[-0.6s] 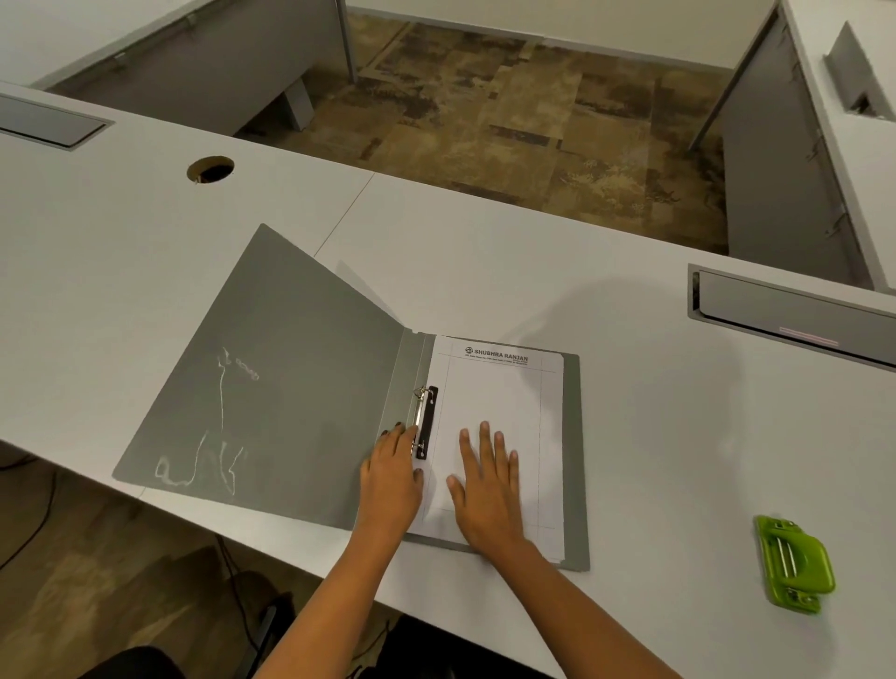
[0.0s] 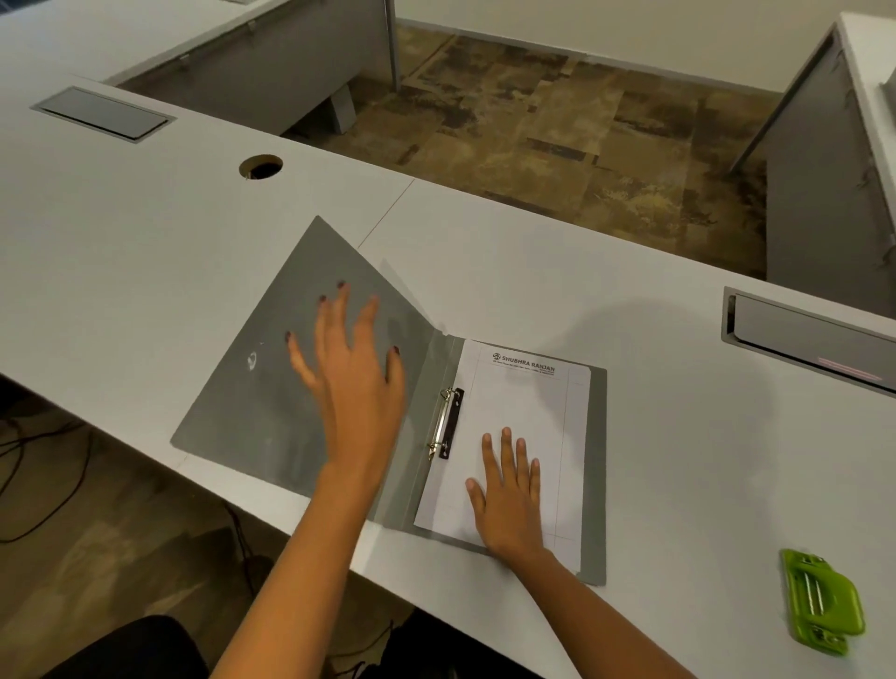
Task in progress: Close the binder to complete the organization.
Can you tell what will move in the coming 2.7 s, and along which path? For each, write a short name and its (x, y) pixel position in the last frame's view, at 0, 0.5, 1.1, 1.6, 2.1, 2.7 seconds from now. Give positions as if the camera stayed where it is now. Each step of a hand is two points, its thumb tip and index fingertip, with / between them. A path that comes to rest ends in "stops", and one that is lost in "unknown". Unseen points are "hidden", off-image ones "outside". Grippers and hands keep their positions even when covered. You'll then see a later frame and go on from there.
grey ring binder: (417, 417) (420, 418) (475, 428) (517, 436) (517, 440) (562, 441)
left hand: (388, 346)/(370, 298) (329, 326)/(260, 289) (449, 327)/(466, 316) (511, 453)/(506, 408) (497, 465)/(499, 419) (542, 460)/(538, 411)
right hand: (469, 476)/(494, 432) (470, 478)/(494, 433) (480, 466)/(492, 432) (631, 410)/(617, 406) (526, 470)/(557, 432) (580, 468)/(614, 438)

